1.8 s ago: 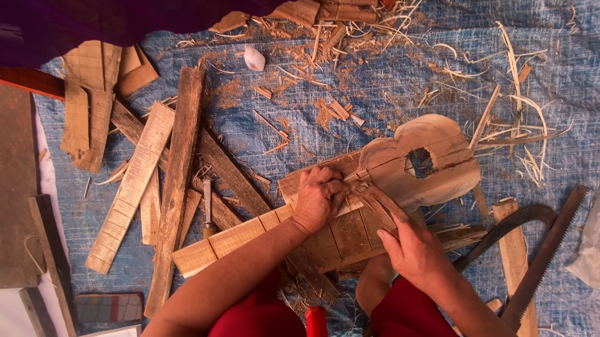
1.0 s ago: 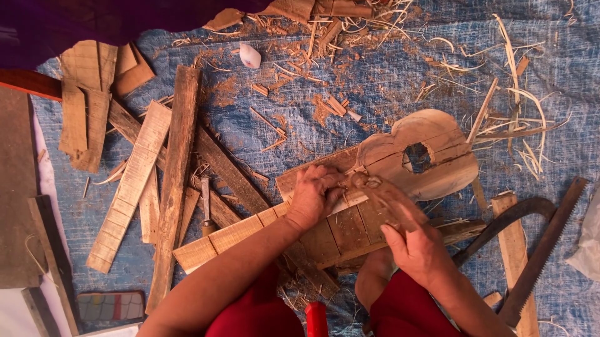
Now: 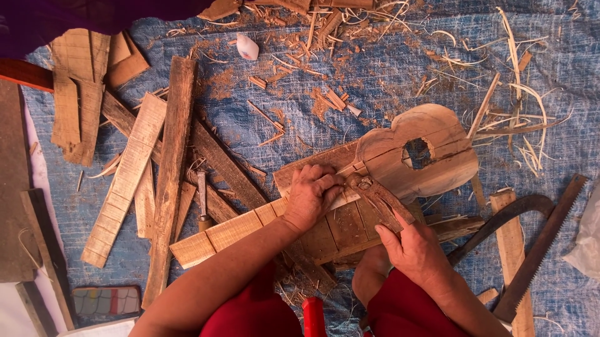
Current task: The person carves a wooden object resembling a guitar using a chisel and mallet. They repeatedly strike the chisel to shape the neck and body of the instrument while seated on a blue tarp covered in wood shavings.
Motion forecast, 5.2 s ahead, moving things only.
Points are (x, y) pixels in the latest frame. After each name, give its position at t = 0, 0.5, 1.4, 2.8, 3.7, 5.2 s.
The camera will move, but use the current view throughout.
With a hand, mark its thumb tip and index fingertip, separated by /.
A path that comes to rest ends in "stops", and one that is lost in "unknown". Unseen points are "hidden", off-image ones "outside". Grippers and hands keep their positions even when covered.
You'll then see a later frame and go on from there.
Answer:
wooden guitar-shaped instrument: (344, 186) (343, 189) (342, 189) (339, 185) (342, 186) (357, 184)
rough wooden mallet: (381, 198) (376, 200) (372, 200) (376, 208) (434, 202) (409, 217)
left hand: (343, 189)/(344, 179) (342, 182)/(341, 183) (339, 185)/(343, 189) (336, 186)/(337, 170) (343, 209)/(336, 165) (359, 203)/(364, 163)
right hand: (379, 232)/(391, 208) (375, 231)/(380, 199) (376, 231)/(380, 193) (375, 235)/(373, 201) (419, 231)/(434, 200) (403, 245)/(417, 216)

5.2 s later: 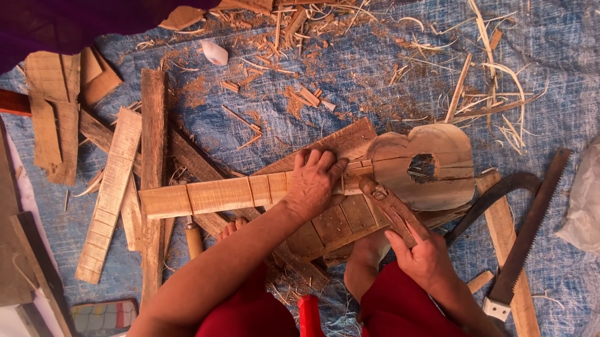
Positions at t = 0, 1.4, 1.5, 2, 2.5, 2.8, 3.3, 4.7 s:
rough wooden mallet: (393, 208) (393, 205) (387, 203) (378, 199) (374, 198) (376, 198) (389, 200) (368, 197)
left hand: (343, 199)/(344, 158) (349, 184)/(347, 176) (348, 181)/(344, 178) (345, 178)/(342, 181) (344, 176)/(340, 180) (340, 179)/(339, 184) (351, 181)/(340, 165) (346, 186)/(340, 162)
right hand: (389, 236)/(401, 206) (391, 233)/(398, 208) (386, 229)/(391, 203) (381, 224)/(376, 198) (374, 224)/(382, 199) (376, 224)/(380, 195) (382, 222)/(387, 195) (369, 217)/(362, 194)

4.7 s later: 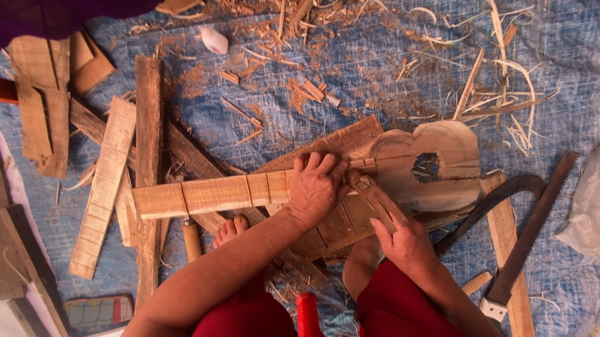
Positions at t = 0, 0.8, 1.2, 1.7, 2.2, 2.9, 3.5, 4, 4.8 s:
rough wooden mallet: (375, 197) (380, 202) (388, 202) (392, 197) (376, 195) (393, 195) (395, 192) (388, 197) (402, 196)
left hand: (351, 184)/(346, 159) (350, 176)/(349, 174) (348, 177)/(346, 177) (345, 181)/(344, 167) (346, 176)/(345, 169) (345, 177)/(344, 164) (344, 182)/(343, 169) (350, 177)/(340, 163) (345, 200)/(344, 159)
right hand: (376, 218)/(369, 193) (377, 232)/(387, 202) (386, 227)/(386, 199) (384, 219)/(392, 198) (364, 219)/(376, 195) (389, 221)/(387, 193) (378, 202)/(388, 173) (385, 224)/(396, 197) (393, 221)/(397, 192)

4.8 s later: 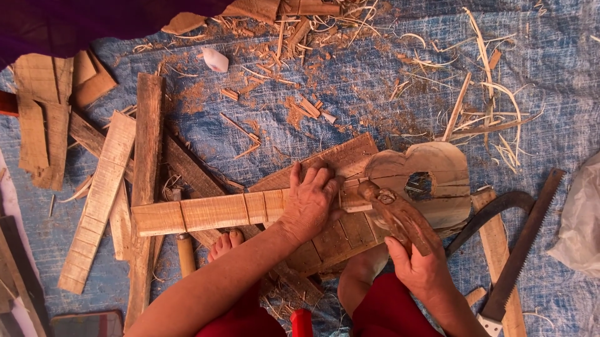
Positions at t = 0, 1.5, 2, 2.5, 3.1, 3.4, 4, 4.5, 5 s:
rough wooden mallet: (397, 213) (393, 219) (395, 219) (401, 215) (399, 217) (383, 219) (376, 218) (384, 217) (385, 212)
left hand: (342, 215)/(342, 175) (332, 190)/(338, 180) (334, 191)/(347, 181) (281, 159)/(279, 162) (311, 184)/(316, 181) (349, 202)/(351, 191) (345, 204)/(344, 181) (349, 213)/(338, 180) (345, 214)/(341, 171)
right hand: (389, 236)/(393, 208) (389, 243)/(394, 215) (388, 246)/(403, 218) (393, 245)/(409, 215) (391, 247)/(404, 219) (379, 253)/(392, 230) (375, 249)/(384, 219) (380, 245)/(387, 219) (381, 240)/(390, 212)

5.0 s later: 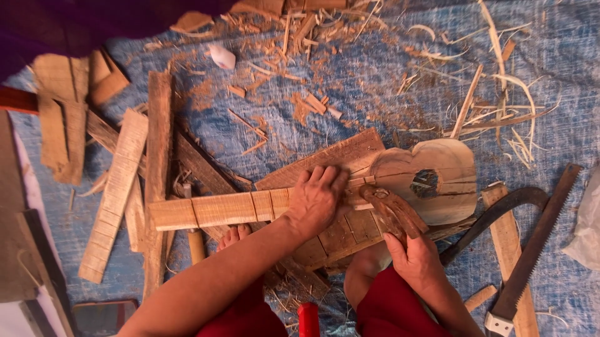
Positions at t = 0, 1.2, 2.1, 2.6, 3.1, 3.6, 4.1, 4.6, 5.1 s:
wooden guitar-shaped instrument: (342, 197) (339, 170) (331, 171) (331, 171) (330, 173) (328, 172) (330, 173) (331, 166) (329, 166)
rough wooden mallet: (393, 209) (370, 190) (377, 176) (373, 175) (369, 173) (372, 182) (371, 177) (379, 179) (368, 177)
left hand: (352, 210)/(347, 168) (333, 177)/(338, 148) (349, 182)/(345, 151) (348, 180)/(343, 152) (348, 184)/(337, 148) (350, 179)/(338, 148) (347, 180)/(338, 150) (341, 181)/(342, 145) (341, 178)/(340, 144)
right hand: (388, 238)/(397, 209) (368, 215)/(376, 184) (372, 211)/(390, 187) (369, 208)/(386, 184) (367, 205)/(381, 185) (366, 210)/(383, 220) (370, 207)/(383, 182) (373, 207)/(390, 186) (364, 208)/(378, 180)

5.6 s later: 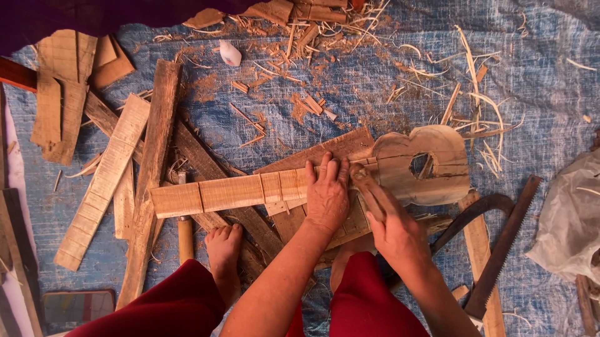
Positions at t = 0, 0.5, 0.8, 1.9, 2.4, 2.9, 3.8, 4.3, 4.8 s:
wooden guitar-shaped instrument: (340, 179) (339, 178) (340, 177) (340, 176) (341, 178) (344, 175) (343, 166) (346, 168) (345, 174)
rough wooden mallet: (371, 190) (372, 188) (370, 188) (386, 194) (376, 197) (404, 208) (415, 205) (410, 206) (392, 197)
left hand: (353, 190)/(344, 161) (353, 191)/(345, 162) (353, 191)/(346, 161) (352, 188)/(346, 155) (354, 189)/(345, 157) (347, 211)/(349, 189) (287, 176)/(276, 156) (331, 176)/(330, 159) (360, 171)/(353, 157)
right hand: (363, 211)/(372, 185) (368, 205)/(378, 179) (362, 204)/(368, 182) (381, 220)/(396, 199) (377, 217)/(363, 191) (394, 236)/(410, 207) (402, 234)/(413, 211) (397, 235)/(412, 209) (381, 222)/(396, 196)

